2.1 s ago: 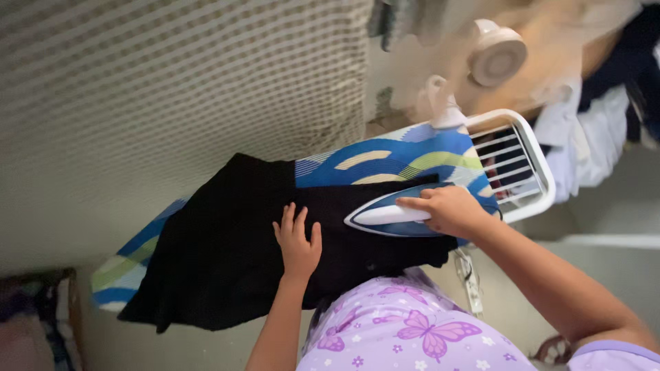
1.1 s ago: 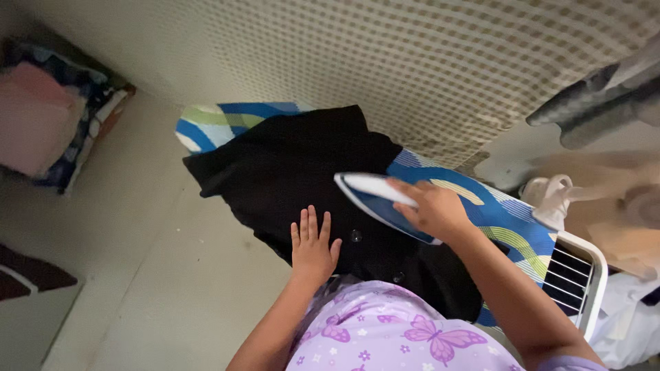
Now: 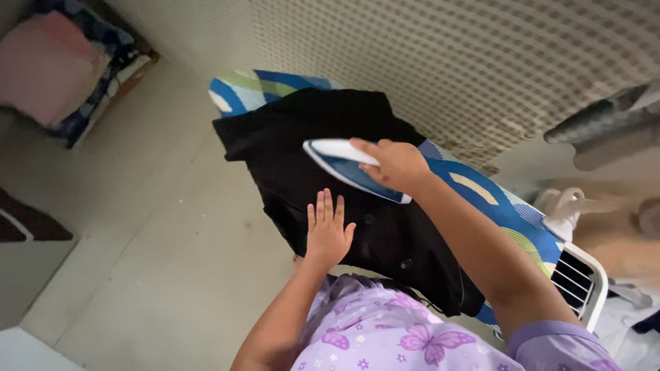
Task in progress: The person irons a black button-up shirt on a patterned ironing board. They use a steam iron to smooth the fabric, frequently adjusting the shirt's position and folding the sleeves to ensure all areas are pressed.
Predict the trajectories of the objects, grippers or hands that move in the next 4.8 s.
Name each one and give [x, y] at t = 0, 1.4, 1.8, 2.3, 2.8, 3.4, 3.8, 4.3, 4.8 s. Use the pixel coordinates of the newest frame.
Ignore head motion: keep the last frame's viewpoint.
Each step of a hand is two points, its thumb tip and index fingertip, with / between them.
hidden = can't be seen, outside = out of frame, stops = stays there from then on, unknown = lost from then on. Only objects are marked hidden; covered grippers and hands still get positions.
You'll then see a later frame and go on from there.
black button-up shirt: [351, 196] [331, 185] [335, 193] [358, 187] [350, 191] [355, 200] [352, 210] stops
blue and white steam iron: [356, 168] [352, 160] [357, 177] [371, 130] [377, 161] [372, 155] [375, 175] [379, 164] [389, 162]
left hand: [353, 225]/[339, 197] [351, 235]/[335, 204] [344, 226]/[332, 205] [357, 191]/[350, 161] [348, 209]/[339, 178] [338, 206]/[332, 192] [327, 178]/[323, 150] [307, 154]/[305, 143] [304, 186]/[302, 162]
right hand: [361, 167]/[354, 139] [355, 158]/[360, 128] [362, 172]/[361, 140] [374, 122]/[387, 97] [379, 158]/[380, 127] [370, 155]/[371, 126] [377, 175]/[381, 147] [376, 170]/[378, 143] [386, 167]/[397, 142]

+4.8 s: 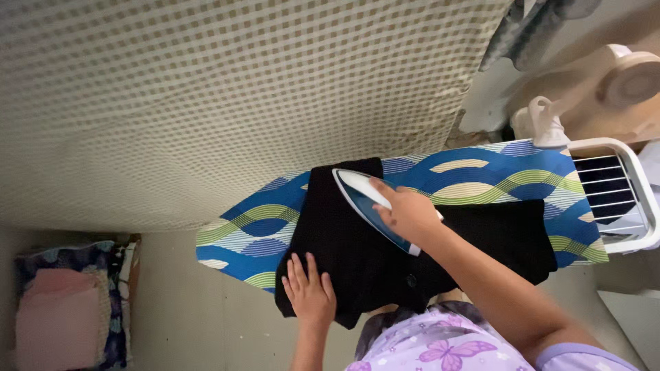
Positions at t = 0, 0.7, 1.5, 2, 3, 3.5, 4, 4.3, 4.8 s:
black button-up shirt: [376, 258] [382, 265] [380, 256] [376, 267] [363, 254] [369, 257] [371, 249] [362, 247] [369, 248]
blue and white steam iron: [375, 208] [368, 217] [360, 216] [367, 222] [366, 205] [363, 187] [372, 196] [381, 225] [373, 196]
left hand: [325, 274]/[308, 256] [357, 256]/[334, 235] [352, 262]/[345, 252] [353, 259]/[345, 248] [364, 276]/[349, 254] [370, 281]/[354, 261] [370, 256]/[349, 231] [373, 273]/[352, 247] [371, 249]/[355, 224]
right hand: [376, 215]/[369, 187] [368, 218]/[358, 189] [362, 213]/[345, 190] [370, 220]/[358, 185] [369, 208]/[362, 171] [365, 185]/[365, 150] [376, 195]/[376, 160] [387, 229]/[382, 194] [375, 194]/[374, 159]

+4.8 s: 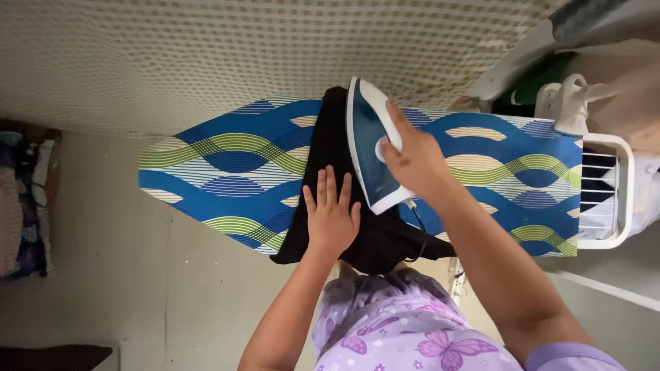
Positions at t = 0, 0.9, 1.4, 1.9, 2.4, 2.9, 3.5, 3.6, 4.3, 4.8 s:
black button-up shirt: [356, 204] [355, 206] [349, 209] [343, 194] [347, 191] [336, 197] [333, 206] [335, 202] [394, 183] [484, 198]
blue and white steam iron: [379, 146] [382, 181] [375, 188] [374, 178] [364, 156] [343, 158] [330, 160] [346, 171] [476, 221] [550, 248]
left hand: [358, 205]/[346, 174] [348, 215]/[314, 193] [349, 216]/[315, 193] [350, 225]/[329, 209] [353, 219]/[335, 195] [356, 231]/[343, 219] [358, 234]/[346, 224] [358, 234]/[347, 223] [407, 228]/[403, 197] [475, 228]/[479, 198]
right hand: [382, 145]/[391, 100] [420, 191]/[377, 165] [406, 199]/[368, 177] [396, 189]/[369, 159] [378, 164]/[356, 129] [365, 169]/[333, 137] [338, 163]/[317, 124] [359, 172]/[330, 142] [494, 239]/[487, 198] [573, 259]/[592, 228]

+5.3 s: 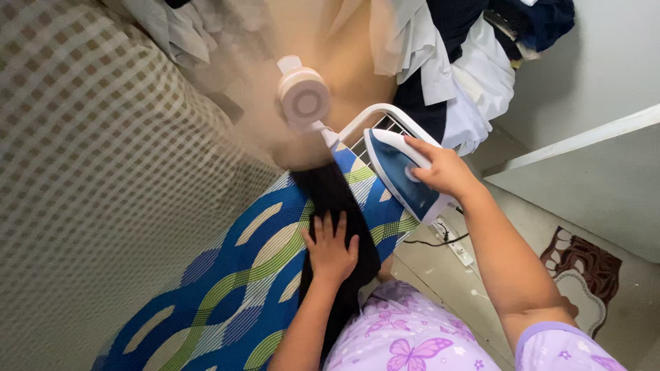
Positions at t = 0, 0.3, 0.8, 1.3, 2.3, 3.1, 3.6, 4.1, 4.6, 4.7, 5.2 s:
black button-up shirt: [338, 208] [363, 191] [366, 189] [318, 209] [230, 305] [248, 289] [206, 322] [235, 309] [252, 301] [253, 287] [229, 310]
blue and white steam iron: [406, 173] [411, 160] [403, 155] [414, 145] stops
left hand: [355, 237]/[340, 211] [381, 216]/[365, 192] [383, 212]/[368, 189] [327, 244]/[311, 223] [181, 333]/[167, 324] [190, 321]/[159, 338] [77, 370]/outside [172, 349]/[163, 357] [176, 340]/[161, 308] [162, 332]/[145, 308] [166, 280]/[124, 277]
right hand: [412, 172]/[406, 137] [419, 158]/[412, 124] [406, 165]/[402, 142] [350, 267]/[327, 242] [160, 211]/[157, 212] [284, 240]/[268, 230] [253, 274]/[234, 257] [239, 256]/[224, 249] [214, 311]/[208, 304] [211, 295]/[207, 297] [111, 269]/[107, 300]

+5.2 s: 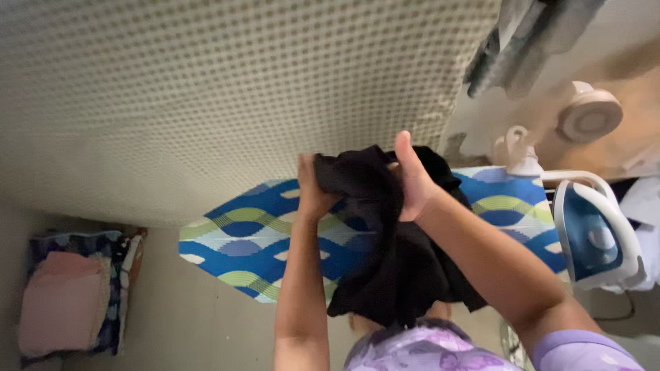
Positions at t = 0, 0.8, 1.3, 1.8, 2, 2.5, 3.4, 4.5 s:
black button-up shirt: [392, 237] [337, 237] [344, 239] [329, 241] [338, 244] [347, 235] [368, 229] [383, 242]
left hand: [341, 185]/[324, 161] [283, 187]/[253, 173] [252, 257]/[238, 245] [341, 277]/[321, 256] [329, 287]/[317, 274] [345, 295]/[332, 270] [278, 213]/[254, 198] [308, 210]/[298, 201]
right hand: [396, 142]/[349, 162] [359, 181]/[363, 151] [435, 227]/[421, 216] [399, 250]/[411, 220] [414, 227]/[406, 204] [386, 166]/[378, 145] [456, 209]/[451, 203] [466, 231]/[467, 233]

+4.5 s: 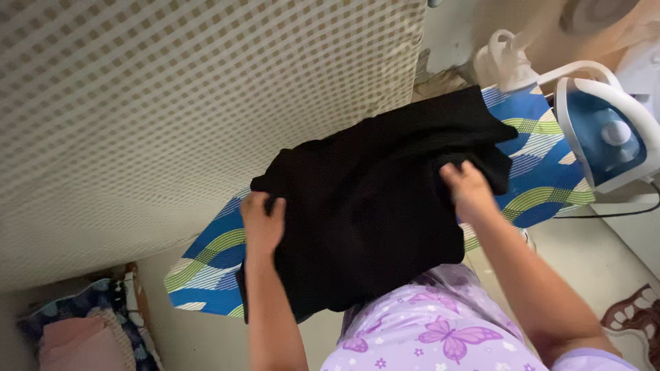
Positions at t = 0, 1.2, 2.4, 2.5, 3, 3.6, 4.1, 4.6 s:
black button-up shirt: [366, 206] [394, 213] [346, 219] [350, 216] [355, 213] [361, 209] [363, 221] [368, 210]
left hand: [278, 201]/[265, 195] [293, 232]/[286, 212] [247, 226]/[240, 221] [255, 227]/[241, 226] [232, 216]/[228, 211] [234, 233]/[232, 236] [233, 240]/[237, 243] [236, 219]/[237, 221]
right hand: [448, 166]/[450, 166] [454, 161]/[456, 154] [439, 205]/[446, 191] [448, 231]/[448, 208] [480, 119]/[484, 111] [505, 156]/[513, 157] [482, 175]/[473, 170] [509, 144]/[500, 143]

